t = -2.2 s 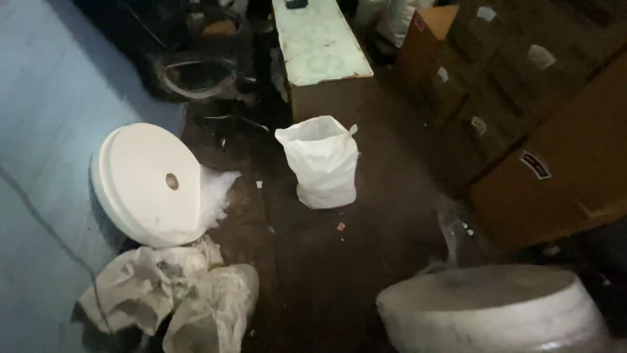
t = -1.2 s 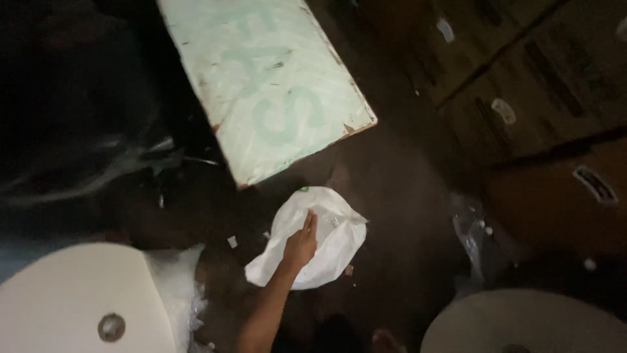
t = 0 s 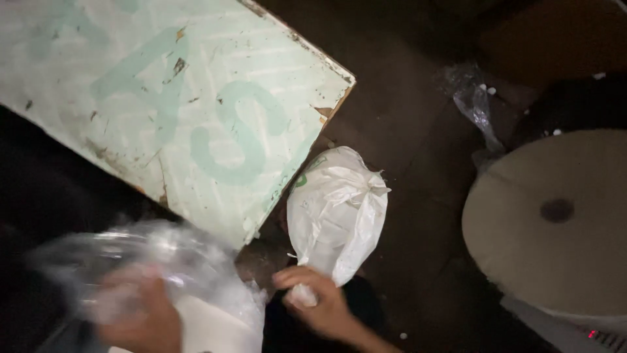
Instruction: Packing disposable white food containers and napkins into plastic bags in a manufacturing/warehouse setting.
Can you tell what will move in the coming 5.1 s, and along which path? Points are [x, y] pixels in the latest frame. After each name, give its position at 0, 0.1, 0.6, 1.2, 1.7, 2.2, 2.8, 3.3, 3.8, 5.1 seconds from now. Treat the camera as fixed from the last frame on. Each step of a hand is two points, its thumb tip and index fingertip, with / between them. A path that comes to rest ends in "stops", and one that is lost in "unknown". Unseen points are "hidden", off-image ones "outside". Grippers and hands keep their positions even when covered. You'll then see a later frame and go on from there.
white woven sack: [337, 216] [353, 230] stops
crumpled clear plastic bag: [142, 270] [110, 230] [176, 144] [177, 139] [169, 131] [168, 131] [175, 134] [173, 140] [171, 146] [191, 140]
wrapped white pack of plastic bags: hidden hidden hidden hidden hidden [338, 237] [338, 241] [342, 251] [343, 256] [376, 267]
left hand: [156, 265]/[91, 255] [167, 218]/[108, 206] [200, 154]/[152, 133] [196, 158]/[168, 130] [180, 157]/[146, 141] [182, 150]/[155, 131] [193, 151]/[169, 125] unknown
right hand: [296, 291]/[290, 281] [329, 254]/[322, 251] [354, 231]/[366, 224] [324, 250]/[330, 235] [335, 237]/[334, 230] [335, 241]/[337, 234] [354, 250]/[358, 246] [355, 281]/[359, 279] [352, 246]/[353, 251] [355, 293]/[401, 272]

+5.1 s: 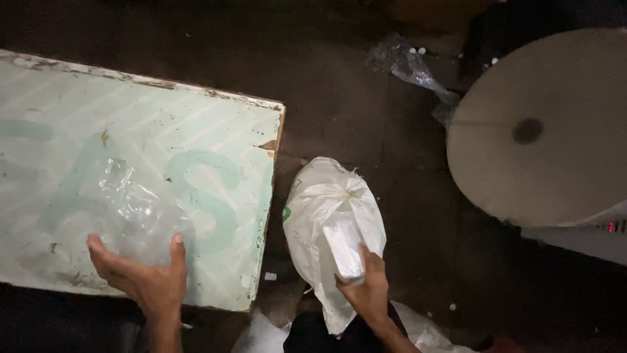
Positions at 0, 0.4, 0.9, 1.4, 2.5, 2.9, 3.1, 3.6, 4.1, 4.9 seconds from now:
crumpled clear plastic bag: [140, 216] [125, 216] [18, 205] outside stops
wrapped white pack of plastic bags: [344, 249] [361, 267] [378, 273] [248, 224] [116, 232] [109, 224] [115, 235] [129, 259] [127, 266] [139, 275]
left hand: [180, 239]/[92, 241] [152, 237]/[46, 242] [78, 247]/[7, 268] [212, 275]/[231, 244] [117, 255]/[69, 211] [116, 247]/[72, 239] [92, 259]/[77, 239] [83, 270]/[80, 264] [94, 264]/[83, 260] [112, 244]/[104, 243]
right hand: [336, 278]/[364, 244] [360, 299]/[390, 259] [394, 296]/[427, 240] [266, 278]/[283, 188] [145, 286]/[145, 213] [134, 280]/[126, 201] [132, 264]/[104, 221] [146, 268]/[129, 237] [137, 269]/[128, 244] [129, 282]/[124, 250]

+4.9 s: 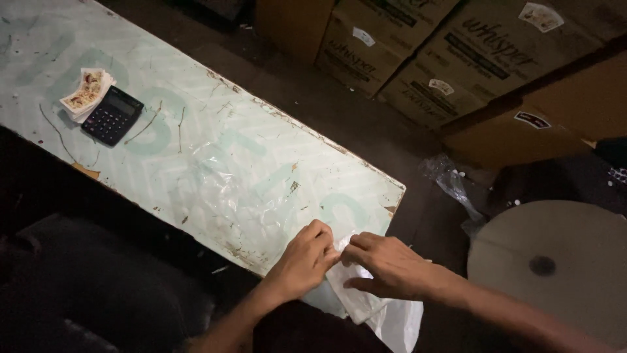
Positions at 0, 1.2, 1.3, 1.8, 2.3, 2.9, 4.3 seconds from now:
wrapped white pack of plastic bags: [353, 284] [355, 276] [350, 273] [365, 276] stops
left hand: [337, 256]/[327, 252] [345, 237]/[330, 240] [339, 237]/[326, 239] [362, 262]/[351, 248] [364, 253]/[349, 253] [369, 255]/[355, 254] [363, 250]/[365, 247]
right hand: [349, 286]/[349, 263] [357, 272]/[356, 266] [367, 279]/[366, 274] [375, 283]/[372, 253] [372, 287]/[371, 271] [373, 300]/[375, 282] [421, 282]/[425, 272]

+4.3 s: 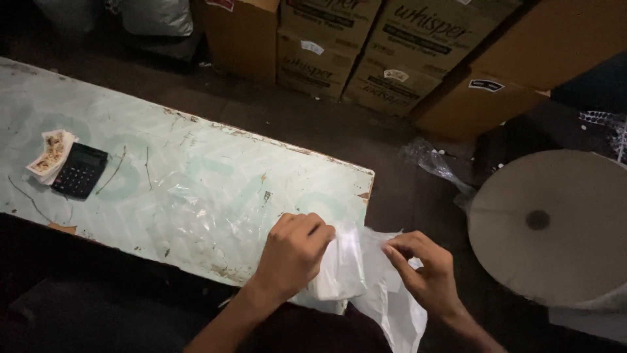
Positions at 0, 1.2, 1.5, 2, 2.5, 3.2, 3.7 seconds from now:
wrapped white pack of plastic bags: [338, 263] [327, 245] [319, 253] [316, 249] [316, 247] [318, 263] [321, 243]
folded bundle of clear plastic bags: hidden hidden hidden hidden hidden [330, 239] [394, 242]
left hand: [328, 237]/[329, 233] [323, 302]/[317, 299] [311, 323]/[307, 316] [309, 325]/[307, 318] [306, 321]/[305, 312] [310, 305]/[310, 298] [351, 330]/[340, 310]
right hand: [388, 252]/[390, 242] [340, 280]/[332, 272] [338, 286]/[318, 257] [333, 289]/[315, 249] [334, 284]/[320, 250] [361, 262]/[350, 238] [419, 257]/[406, 241]

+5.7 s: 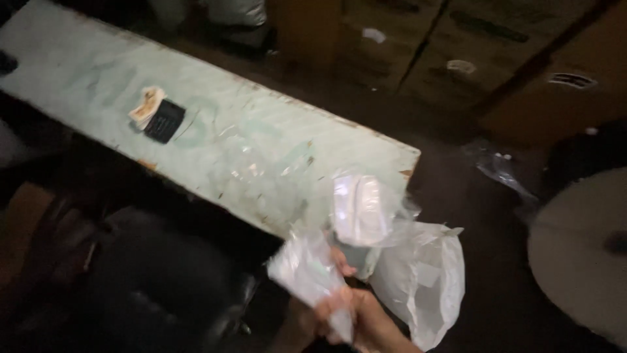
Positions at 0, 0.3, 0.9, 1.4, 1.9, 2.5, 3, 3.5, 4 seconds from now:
folded bundle of clear plastic bags: [312, 275] [272, 280] [272, 283] [279, 279] [280, 284] [288, 287] [269, 289] [263, 282] [261, 283]
left hand: [328, 292]/[326, 241] [292, 283]/[281, 264] [280, 302]/[278, 262] [288, 303]/[280, 262] [293, 307]/[284, 267] [293, 313]/[272, 268] [246, 306]/[209, 272] [235, 286]/[212, 252] [219, 277]/[224, 246]
right hand: [345, 314]/[324, 312] [320, 303]/[313, 287] [304, 314]/[301, 288] [303, 314]/[302, 282] [301, 315]/[299, 280] [308, 283]/[314, 293] [319, 275]/[316, 269] [322, 283]/[317, 281] [345, 308]/[342, 269]

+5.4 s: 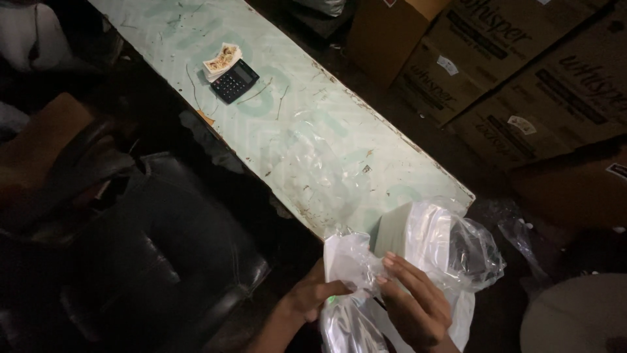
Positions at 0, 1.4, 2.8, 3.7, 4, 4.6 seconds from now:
left hand: [349, 288]/[358, 253] [346, 268]/[364, 264] [350, 276]/[362, 257] [342, 261]/[360, 240] [344, 263]/[363, 240] [335, 270]/[365, 262]
right hand: [378, 284]/[383, 276] outside/[380, 313] [389, 340]/[381, 297] outside outside [364, 290]/[374, 247]

